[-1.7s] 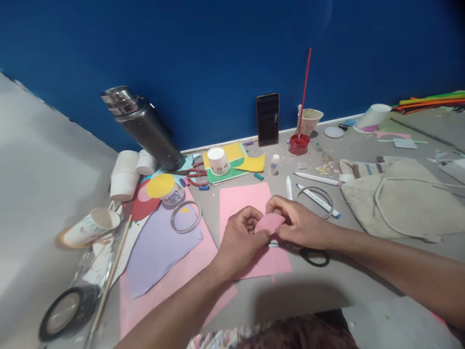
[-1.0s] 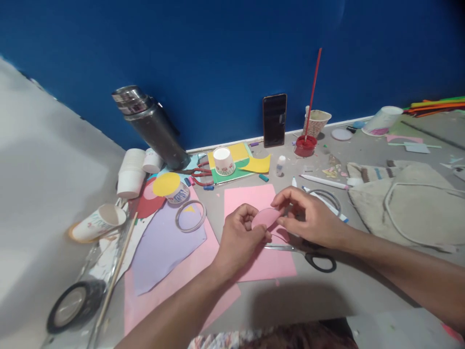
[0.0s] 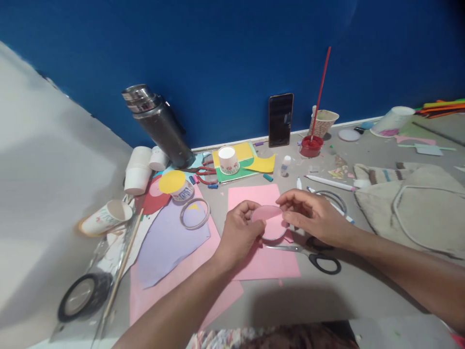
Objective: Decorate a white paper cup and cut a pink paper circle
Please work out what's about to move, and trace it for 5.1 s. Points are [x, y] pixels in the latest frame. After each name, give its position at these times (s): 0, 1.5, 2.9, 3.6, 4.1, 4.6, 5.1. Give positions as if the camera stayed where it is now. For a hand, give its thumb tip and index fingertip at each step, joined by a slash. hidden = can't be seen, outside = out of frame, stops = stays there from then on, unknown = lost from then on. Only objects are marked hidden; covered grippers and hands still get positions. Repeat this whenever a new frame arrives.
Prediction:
pink paper circle: [270, 222] [244, 197] [247, 197] [247, 197] [246, 198] stops
black-handled scissors: [311, 256] [325, 238] [282, 226] [281, 227] stops
left hand: [270, 225]/[263, 214] [241, 201]/[239, 206] [243, 198]/[238, 207] [246, 200]/[239, 206] [246, 198]/[245, 204] [246, 197]/[246, 204] [247, 199]/[250, 200]
right hand: [281, 214]/[280, 211] [323, 261]/[322, 261] [274, 246]/[296, 244] [270, 245]/[297, 248] [271, 247]/[299, 250] stops

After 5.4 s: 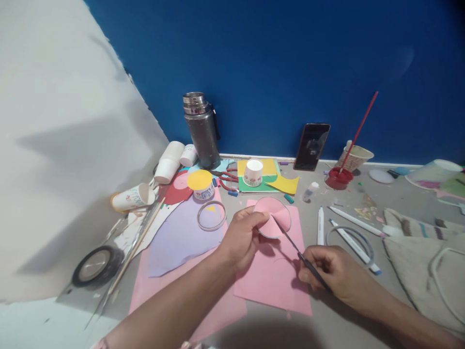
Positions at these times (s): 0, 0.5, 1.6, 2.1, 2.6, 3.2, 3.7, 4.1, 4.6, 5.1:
pink paper circle: [272, 218] [266, 209] [287, 232] [296, 246] [296, 247] [296, 248] [296, 248] [296, 245] [300, 243] [300, 246]
black-handled scissors: [302, 257] [303, 245] [317, 277] stops
left hand: [274, 215]/[272, 219] [265, 210]/[263, 221] [283, 231]/[274, 246] [300, 245]/[290, 258] [305, 248]/[293, 254] [305, 251]/[294, 256] [305, 251]/[295, 258] [308, 250]/[299, 250] [297, 248]/[286, 253] [311, 255]/[292, 256]
right hand: [291, 273]/[318, 281] [298, 260]/[317, 266] [311, 244]/[305, 256] [305, 249]/[316, 263] [306, 248]/[317, 264] [308, 248]/[322, 267] [309, 247]/[321, 265] [312, 242]/[310, 249] [310, 244]/[317, 257] [308, 244]/[319, 258]

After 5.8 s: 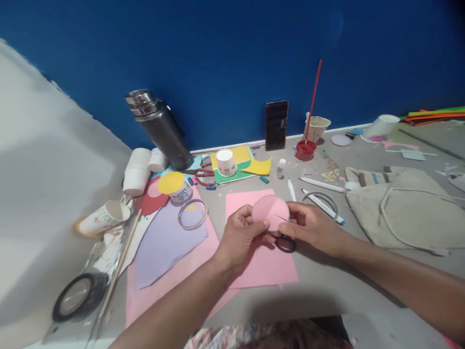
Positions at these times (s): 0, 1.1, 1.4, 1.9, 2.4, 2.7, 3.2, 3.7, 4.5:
pink paper circle: [271, 213] [277, 218] [276, 224] [275, 229] [275, 232] [275, 234] [277, 239] [280, 242] [268, 221]
left hand: [275, 222]/[264, 217] [265, 219]/[263, 222] [267, 219]/[269, 227] [268, 222]/[269, 211] [265, 223]/[269, 231] [267, 224]/[270, 231] [267, 228]/[269, 236] [273, 229]/[272, 234] [255, 217]/[258, 217]
right hand: [274, 227]/[278, 225] [281, 213]/[295, 226] [280, 217]/[292, 230] [279, 224]/[289, 236] [279, 227]/[291, 237] [280, 229]/[295, 237] [278, 231]/[286, 237] [278, 229]/[287, 236] [288, 187]/[289, 182]

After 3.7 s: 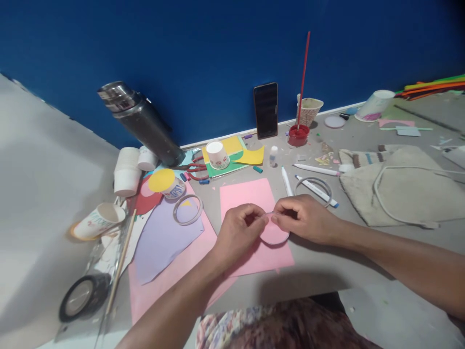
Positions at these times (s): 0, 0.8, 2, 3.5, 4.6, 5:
pink paper circle: [274, 230] [260, 211] [247, 192] [249, 186] stops
white glue stick: [273, 156] [273, 156] [265, 195] [262, 193] [261, 204] [263, 209]
left hand: [266, 217]/[266, 223] [248, 208]/[250, 208] [235, 201]/[242, 200] [236, 189]/[248, 187] [246, 194]/[243, 208] [241, 192]/[233, 211]
right hand: [272, 217]/[280, 224] [280, 175]/[281, 169] [265, 196]/[254, 193] [259, 195]/[261, 193] [256, 208]/[262, 204] [256, 209]/[261, 208]

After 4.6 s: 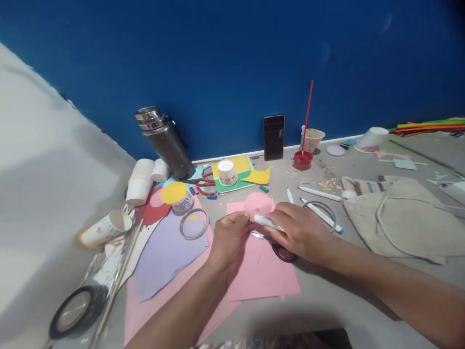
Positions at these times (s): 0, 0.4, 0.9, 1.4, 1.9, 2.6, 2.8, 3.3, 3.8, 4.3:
pink paper circle: [259, 205] [256, 205] [261, 209] [262, 210] [252, 205] [261, 208] [263, 216] [254, 220] [247, 216] [252, 225]
white glue stick: [269, 224] [271, 229] [270, 230] [270, 231] [277, 210] [286, 201] [280, 209] [278, 214] [268, 210] [274, 220]
left hand: [255, 213]/[251, 226] [251, 210]/[242, 229] [255, 219]/[260, 232] [257, 218]/[254, 233] [249, 208]/[242, 223] [246, 211]/[244, 207] [262, 220]/[269, 213] [258, 211]/[259, 220] [252, 212]/[256, 216] [262, 224]/[262, 222]
right hand: [263, 227]/[269, 223] [264, 228]/[269, 228] [267, 228]/[272, 232] [267, 229]/[274, 234] [272, 211]/[266, 209] [270, 210]/[281, 217] [263, 220]/[274, 225] [261, 224]/[273, 229] [268, 210]/[262, 218] [266, 220]/[268, 221]

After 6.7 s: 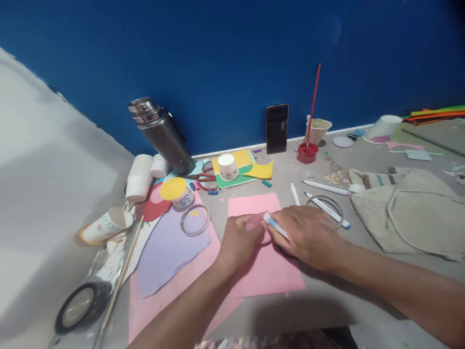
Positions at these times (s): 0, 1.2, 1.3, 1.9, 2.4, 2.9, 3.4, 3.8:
white glue stick: [276, 226] [283, 211] [288, 204] [278, 223] [276, 222] [286, 195] [283, 206] [280, 223]
left hand: [268, 223]/[256, 235] [270, 228]/[265, 237] [271, 228]/[267, 230] [269, 223]/[265, 235] [271, 222]/[265, 230] [268, 219]/[264, 210] [258, 210]/[258, 205] [262, 221]/[259, 204]
right hand: [270, 223]/[279, 227] [275, 209]/[283, 211] [280, 204]/[285, 206] [274, 218]/[281, 223] [271, 219]/[277, 222] [281, 194]/[275, 184] [275, 205]/[273, 200] [270, 221]/[269, 218]

